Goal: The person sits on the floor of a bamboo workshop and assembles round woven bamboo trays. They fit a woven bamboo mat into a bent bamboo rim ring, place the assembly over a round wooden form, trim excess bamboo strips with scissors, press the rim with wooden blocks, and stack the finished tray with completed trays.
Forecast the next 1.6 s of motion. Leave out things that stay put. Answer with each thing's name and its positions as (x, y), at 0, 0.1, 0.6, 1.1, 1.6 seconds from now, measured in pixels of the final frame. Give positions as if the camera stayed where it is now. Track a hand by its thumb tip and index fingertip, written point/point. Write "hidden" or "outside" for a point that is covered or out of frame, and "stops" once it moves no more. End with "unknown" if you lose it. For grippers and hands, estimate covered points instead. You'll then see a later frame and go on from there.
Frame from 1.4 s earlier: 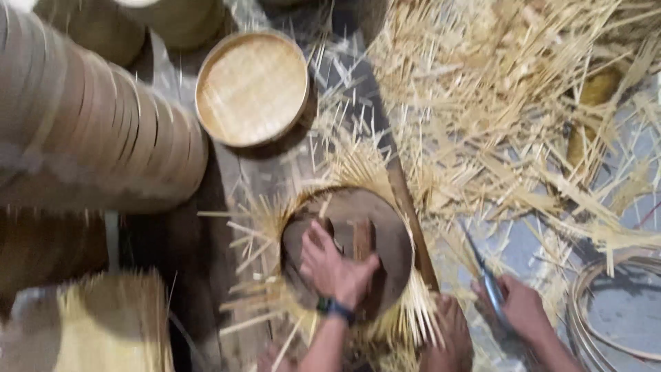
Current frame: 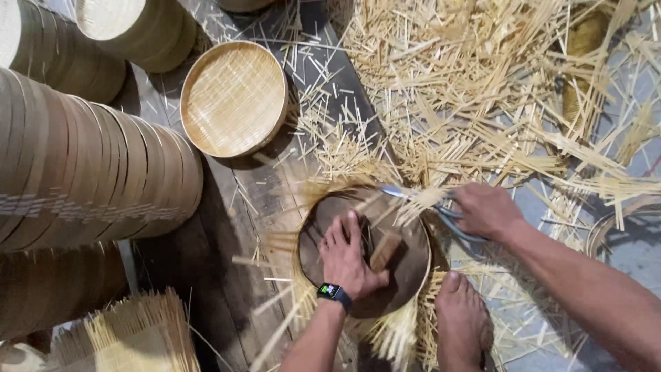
blue-handled scissors: (432, 204) (441, 200) (428, 199) (418, 203) (419, 202)
left hand: (386, 271)/(347, 208) (385, 277)/(353, 210) (381, 234)/(354, 215) (397, 251)/(376, 228) (393, 249)/(368, 235)
right hand: (453, 209)/(460, 200) (451, 211)/(465, 199) (435, 210)/(448, 188) (435, 211)/(444, 193) (446, 210)/(451, 210)

